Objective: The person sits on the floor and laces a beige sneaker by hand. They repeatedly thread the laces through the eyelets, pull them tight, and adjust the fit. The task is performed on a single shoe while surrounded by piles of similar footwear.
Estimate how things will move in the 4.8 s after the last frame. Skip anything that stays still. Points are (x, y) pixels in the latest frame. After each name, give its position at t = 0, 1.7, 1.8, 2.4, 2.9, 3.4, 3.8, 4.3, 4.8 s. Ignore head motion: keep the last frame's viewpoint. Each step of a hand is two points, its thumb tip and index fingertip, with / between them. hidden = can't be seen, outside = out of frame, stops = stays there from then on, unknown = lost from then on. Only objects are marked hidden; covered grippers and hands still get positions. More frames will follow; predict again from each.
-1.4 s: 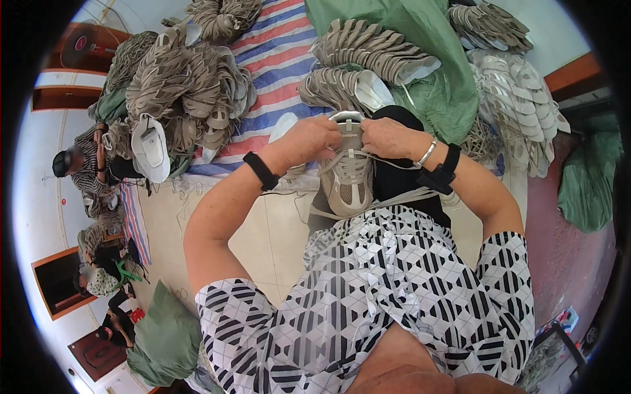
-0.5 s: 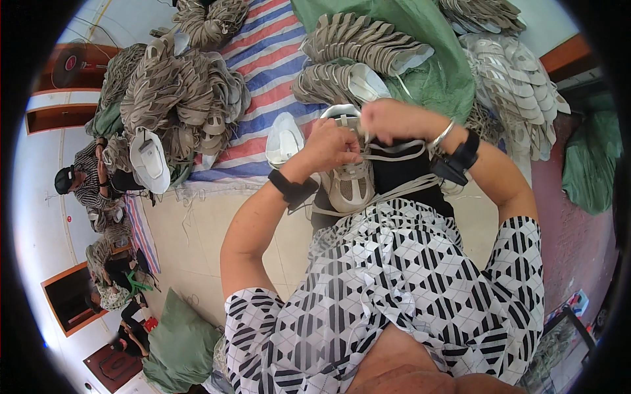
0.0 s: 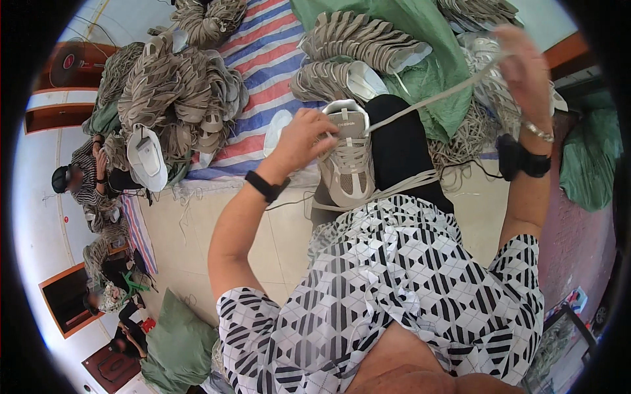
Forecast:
beige shoelace: (367, 132) (395, 136) (368, 127) (336, 149) (342, 149) stops
left hand: (331, 140)/(335, 128) (371, 129)/(376, 125) (322, 107)/(327, 113) (169, 186)/(173, 184) (308, 141)/(311, 138) (314, 142)/(314, 142) (319, 142)/(318, 149) (317, 147)/(326, 133) (332, 114)/(328, 114)

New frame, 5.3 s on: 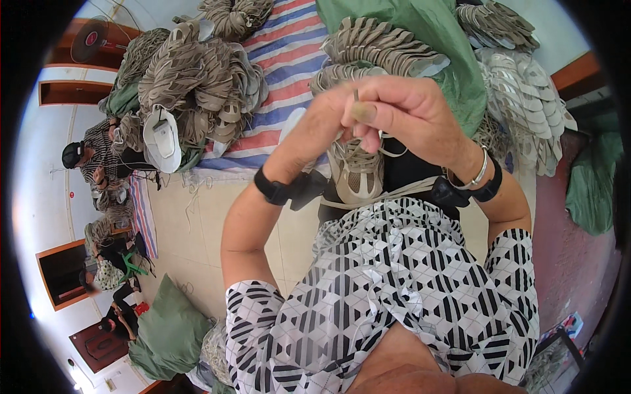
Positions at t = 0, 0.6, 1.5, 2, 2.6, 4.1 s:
beige sneaker upper: (357, 169) (357, 155) stops
beige shoelace: (361, 158) (361, 140) (361, 147) (359, 149) stops
left hand: (359, 92)/(374, 98) (268, 120)/(278, 117) (344, 144)/(337, 140) (289, 130)/(296, 128) (328, 129)/(332, 128) (339, 136)/(334, 137)
right hand: (360, 110)/(347, 112) (448, 105)/(444, 107) (386, 133)/(391, 133) (385, 135)/(387, 132) (389, 136)/(382, 131) (355, 136)/(346, 130)

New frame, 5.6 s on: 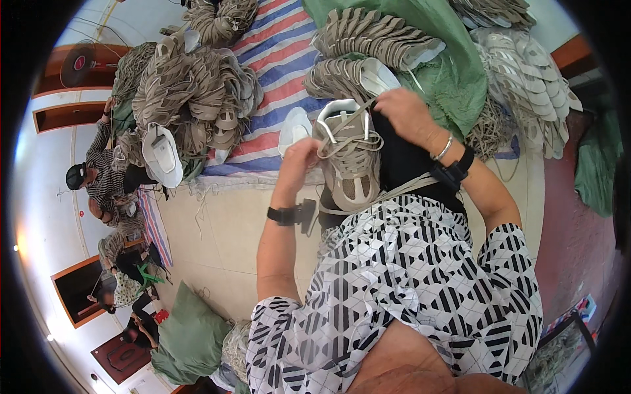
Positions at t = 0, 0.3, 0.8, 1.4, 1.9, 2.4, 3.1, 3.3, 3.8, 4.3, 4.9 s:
beige sneaker upper: (350, 158) (331, 163) (322, 170) (327, 175) (342, 158) hidden hidden hidden hidden hidden hidden
beige shoelace: (351, 141) (328, 155) (318, 161) (323, 172) (336, 148) hidden hidden hidden hidden hidden hidden
beige sneaker upper: hidden hidden (378, 158) (350, 126) (303, 80) (336, 148) (353, 154) (358, 154) (360, 143) stops
left hand: (311, 139)/(322, 149) (299, 126)/(306, 125) (279, 140)/(293, 135) (274, 148)/(285, 141) (282, 134)/(293, 125) (305, 113)/(290, 96) (352, 139)/(327, 105) (355, 136)/(331, 102) (360, 147)/(348, 112) (368, 241)/(373, 232) (393, 241)/(400, 226)
right hand: (388, 112)/(381, 106) (358, 128)/(337, 112) (393, 129)/(392, 125) (384, 153)/(381, 150) (376, 106)/(359, 83) (369, 208)/(353, 199) (366, 122)/(363, 106) (370, 119)/(366, 103) (382, 129)/(369, 101) (410, 217)/(410, 211) (420, 234)/(420, 236)

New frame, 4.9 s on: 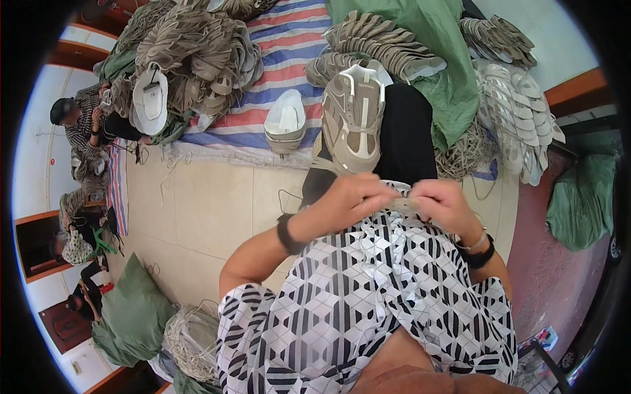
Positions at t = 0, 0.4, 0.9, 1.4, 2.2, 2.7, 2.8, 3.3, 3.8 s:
beige shoelace: (402, 203) (375, 182) (394, 135) (366, 142) (381, 146) (365, 119) (364, 121) (369, 136) (368, 136)
left hand: (387, 207)/(394, 194) (367, 201)/(370, 159) (313, 153)/(316, 159) (358, 143)/(356, 147) (381, 111)/(366, 111) (356, 134)/(343, 124) (356, 136)/(344, 123) (358, 131)/(343, 127) (361, 132)/(345, 128)
right hand: (414, 204)/(413, 207) (382, 186)/(385, 182) (481, 124)/(486, 139) (374, 146)/(366, 150) (395, 149)/(392, 153) (371, 98)/(371, 103) (368, 98)/(369, 103) (381, 132)/(383, 133) (378, 133)/(380, 133)

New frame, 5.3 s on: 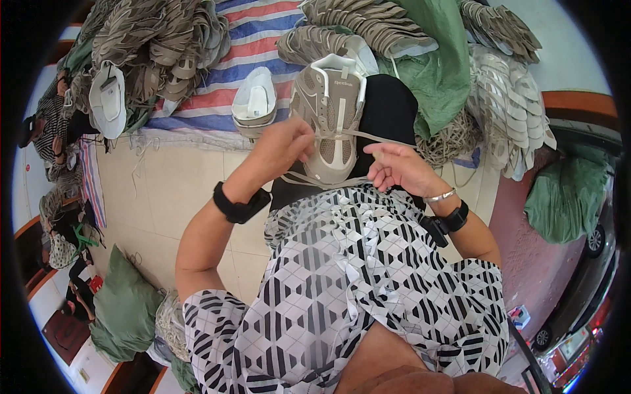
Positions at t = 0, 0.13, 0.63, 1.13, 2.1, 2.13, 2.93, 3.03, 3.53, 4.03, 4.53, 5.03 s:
beige shoelace: (343, 134) (343, 134) (341, 129) (333, 136) (349, 137) (349, 139) (352, 140) (352, 140) (346, 144) (353, 151) (348, 151) (338, 143)
left hand: (312, 136)/(306, 140) (323, 130)/(316, 142) (119, 137)/(125, 133) (75, 238)/(74, 233) (350, 115)/(348, 111) (349, 117)/(347, 113) (343, 131)/(341, 126) (343, 130)/(341, 125) (343, 134)/(341, 124) (342, 111)/(346, 111) (340, 126)/(341, 123) (324, 86)/(321, 82)
right hand: (378, 152)/(365, 153) (382, 136)/(364, 137) (446, 137)/(440, 143) (508, 215)/(515, 208) (361, 136)/(362, 135) (360, 140)/(362, 138) (360, 138)/(365, 138) (359, 139)/(363, 138) (351, 137)/(348, 143) (351, 135)/(348, 122) (349, 133)/(350, 133) (344, 139)/(350, 133)

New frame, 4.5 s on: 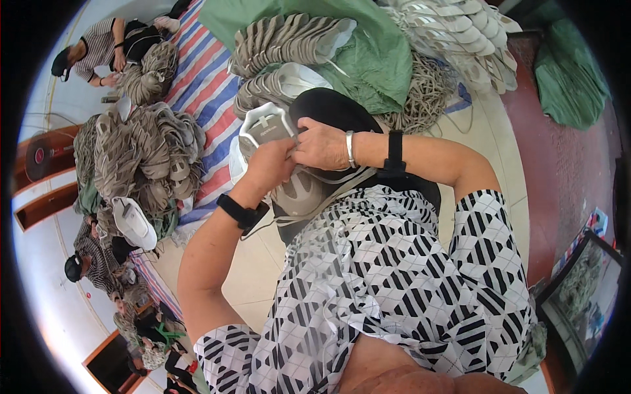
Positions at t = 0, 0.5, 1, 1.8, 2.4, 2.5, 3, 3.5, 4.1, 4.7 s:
beige sneaker upper: (283, 163) (281, 163) (274, 166) (274, 166) (278, 168) (277, 166) (278, 165) (280, 163) (284, 165) (271, 169)
beige shoelace: (314, 174) (299, 174) (288, 172) (298, 164) (291, 174) (290, 172) stops
left hand: (293, 160)/(295, 156) (260, 138)/(257, 137) (252, 164)/(253, 162) (268, 179)/(273, 180) (284, 179)/(280, 186) (283, 177)/(281, 186) (281, 179)/(280, 181) (277, 177)/(270, 166) (280, 175)/(271, 169) (256, 144)/(270, 145)
right hand: (304, 160)/(306, 159) (302, 168)/(304, 160) (275, 139)/(275, 153) (310, 104)/(308, 107) (279, 162)/(288, 172) (281, 163)/(290, 173) (276, 160)/(291, 169) (291, 172)/(295, 170) (286, 155)/(291, 148) (267, 118)/(273, 130)

